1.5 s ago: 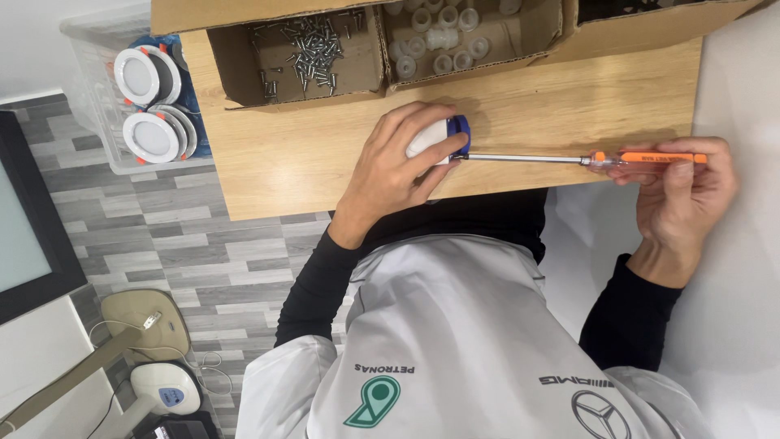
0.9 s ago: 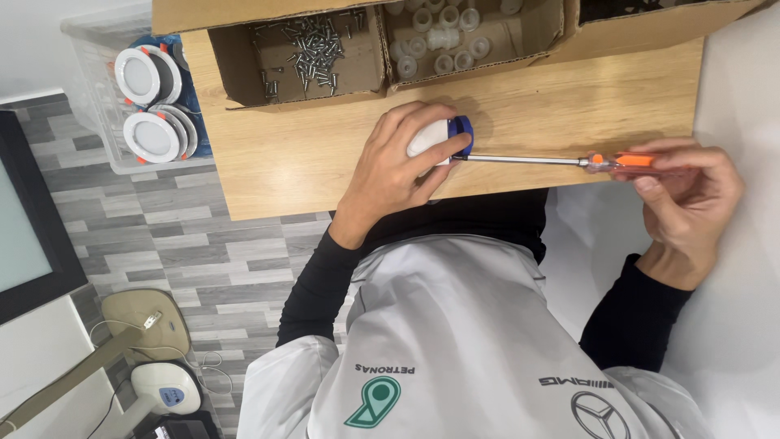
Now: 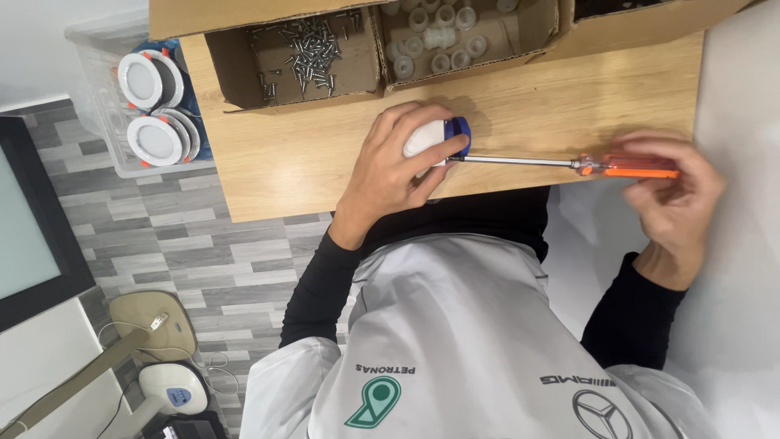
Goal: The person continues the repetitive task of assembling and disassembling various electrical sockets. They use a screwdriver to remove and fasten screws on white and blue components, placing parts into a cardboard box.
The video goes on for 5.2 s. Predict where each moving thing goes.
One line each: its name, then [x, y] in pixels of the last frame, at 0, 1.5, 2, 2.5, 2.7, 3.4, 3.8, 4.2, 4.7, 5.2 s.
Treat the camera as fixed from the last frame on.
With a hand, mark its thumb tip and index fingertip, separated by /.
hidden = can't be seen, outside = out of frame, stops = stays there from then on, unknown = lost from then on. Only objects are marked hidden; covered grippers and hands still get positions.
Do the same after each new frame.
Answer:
right hand: [628, 176]/[634, 152] [624, 170]/[629, 157] [631, 161]/[629, 152] [648, 156]/[630, 151] [636, 172]/[639, 157] [634, 169]/[641, 159] [626, 176]/[641, 164] [641, 157]/[628, 149] [620, 182]/[638, 175] [622, 185]/[639, 190]

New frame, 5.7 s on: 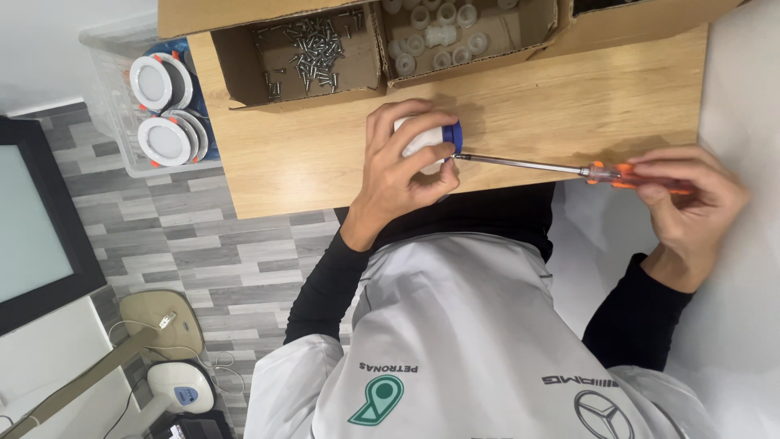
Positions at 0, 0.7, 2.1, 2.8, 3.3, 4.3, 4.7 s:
orange-handled screwdriver: [585, 172] [618, 177] [601, 156] [585, 159] [580, 163] stops
left hand: [446, 151]/[448, 153] [445, 152]/[438, 154] [459, 159]/[447, 135] [455, 161]/[450, 142] [453, 159]/[455, 141] stops
right hand: [640, 184]/[641, 168] [681, 200]/[688, 201] [679, 163]/[689, 152] [654, 164]/[665, 151] [629, 166]/[637, 155] [630, 169]/[650, 153] [647, 143]/[635, 142]

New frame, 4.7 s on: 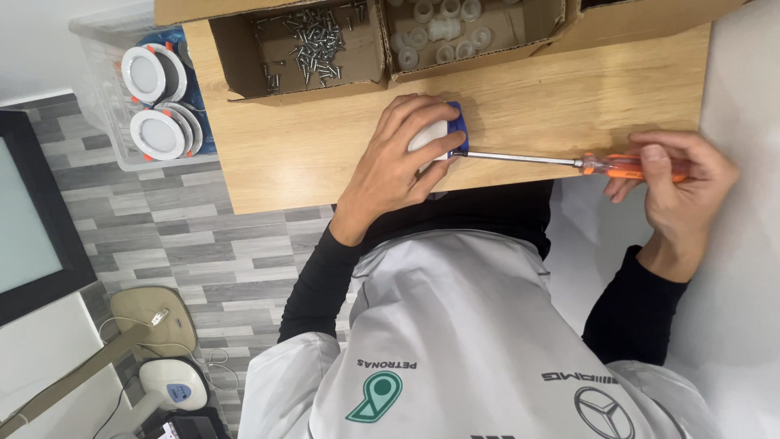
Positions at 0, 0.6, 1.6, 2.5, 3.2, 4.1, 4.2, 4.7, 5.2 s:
orange-handled screwdriver: [580, 162] [580, 162] [580, 155] [578, 158] [591, 166] [593, 120] [585, 116] [567, 107] [561, 104]
blue socket with flip lid: [458, 127] [460, 127] [460, 126] [459, 127] [456, 128] [450, 148] [450, 148] [460, 141] [441, 153]
white socket base box: [430, 135] [431, 136] [430, 136] [429, 136] [428, 138] [420, 148] [420, 148] [436, 143] [425, 161]
left hand: [457, 154]/[461, 139] [460, 154]/[462, 139] [448, 153]/[458, 142] [450, 152]/[458, 142] [455, 151]/[456, 145] [382, 105]/[356, 111] [435, 149]/[412, 122] [481, 168]/[466, 109] [462, 174]/[462, 126]
right hand: [647, 143]/[635, 142] [643, 142]/[630, 142] [626, 166]/[641, 144] [621, 163]/[630, 156] [622, 188]/[649, 189] [625, 139]/[654, 141] [620, 133]/[650, 123] [589, 121]/[611, 113] [579, 125]/[604, 112]

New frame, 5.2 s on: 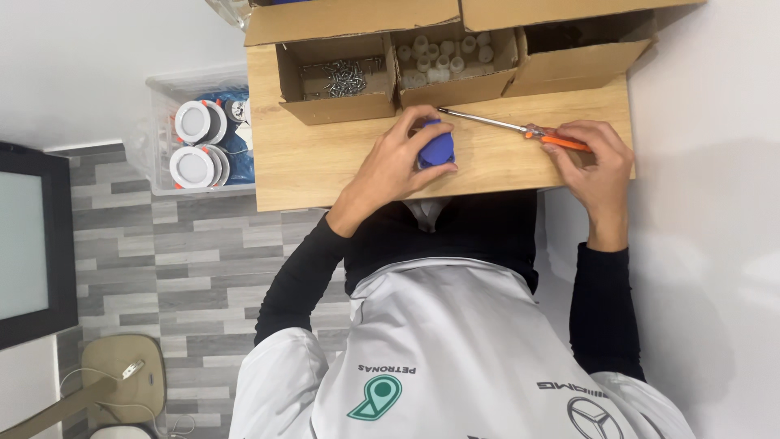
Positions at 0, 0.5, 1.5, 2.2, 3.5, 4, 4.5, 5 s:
orange-handled screwdriver: [526, 129] [522, 134] [522, 134] [517, 128] outside outside outside outside
blue socket with flip lid: [435, 145] [442, 163] [411, 122] [294, 18] outside outside outside outside
left hand: [452, 170]/[451, 128] [464, 193]/[453, 149] [433, 148]/[404, 107] [245, 87]/outside outside outside outside outside
right hand: [541, 143]/[558, 132] [501, 152]/[502, 143] [565, 88]/[560, 86] [500, 130]/[510, 123] outside outside outside outside

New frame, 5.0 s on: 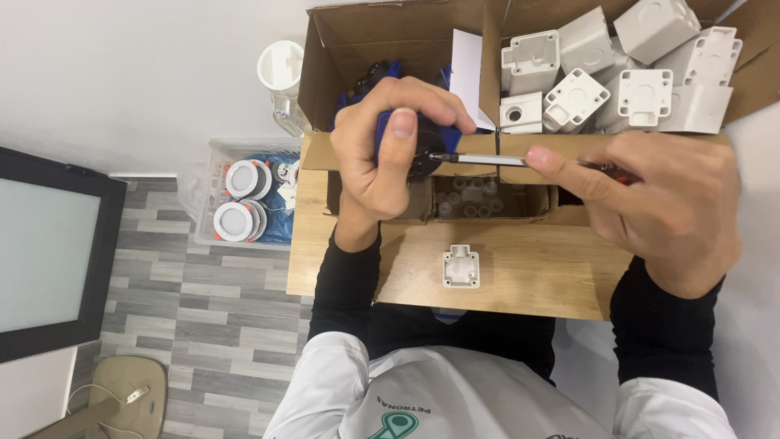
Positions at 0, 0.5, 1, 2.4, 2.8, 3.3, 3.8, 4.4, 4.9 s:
orange-handled screwdriver: [583, 167] [589, 152] [601, 151] [567, 168] [647, 125] [747, 90] [723, 92] [597, 161] [657, 156]
blue socket with flip lid: [414, 144] [431, 129] [381, 136] [374, 124] [338, 63] [300, 32] [406, 31] [538, 112] [521, 130]
left hand: [406, 111]/[447, 119] [416, 85]/[454, 108] [368, 111]/[407, 105] [352, 107]/[389, 85] [343, 103]/[313, 3] [350, 65]/outside [438, 85]/outside [526, 130]/[568, 49] [486, 91]/[570, 90]
right hand: [619, 137]/[535, 155] [602, 130]/[527, 139] [602, 135]/[566, 125] [566, 162]/[532, 153] [644, 130]/[632, 103] [734, 88]/[733, 63] [680, 60]/[708, 35] [522, 135]/[563, 85] [592, 143]/[567, 114]

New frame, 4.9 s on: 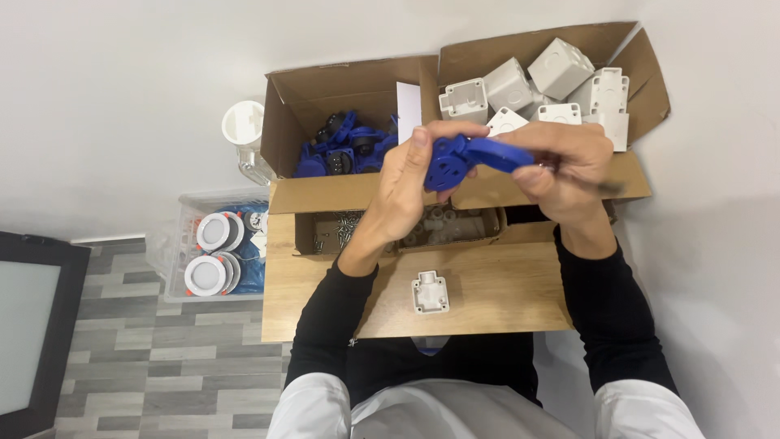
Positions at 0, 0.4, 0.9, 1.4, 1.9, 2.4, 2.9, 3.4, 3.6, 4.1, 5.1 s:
orange-handled screwdriver: [567, 174] [560, 166] [500, 194] [551, 169] [513, 184] [498, 196] [523, 186] [501, 201] [488, 224] [454, 282] [456, 295]
blue socket with flip lid: [453, 162] [439, 161] [449, 153] [446, 159] [452, 151] [448, 151] [447, 150] [427, 153] [362, 135] [274, 105] hidden
left hand: [417, 133]/[487, 126] [405, 124]/[472, 127] [417, 135]/[471, 93] [406, 133]/[475, 121] [421, 135]/[474, 105] [431, 157]/[460, 97] [454, 162]/[451, 113] [428, 172]/[432, 116] [385, 154]/[365, 89] [231, 82]/[258, 77] [359, 127]/[340, 96]
right hand: [512, 168]/[492, 146] [504, 156]/[486, 155] [444, 175]/[457, 139] [499, 165]/[485, 141] [462, 177]/[469, 128] [447, 192]/[469, 146] [474, 165]/[479, 120] [463, 169]/[468, 150] [447, 209]/[446, 181] [452, 279]/[414, 277] [448, 318]/[429, 297]

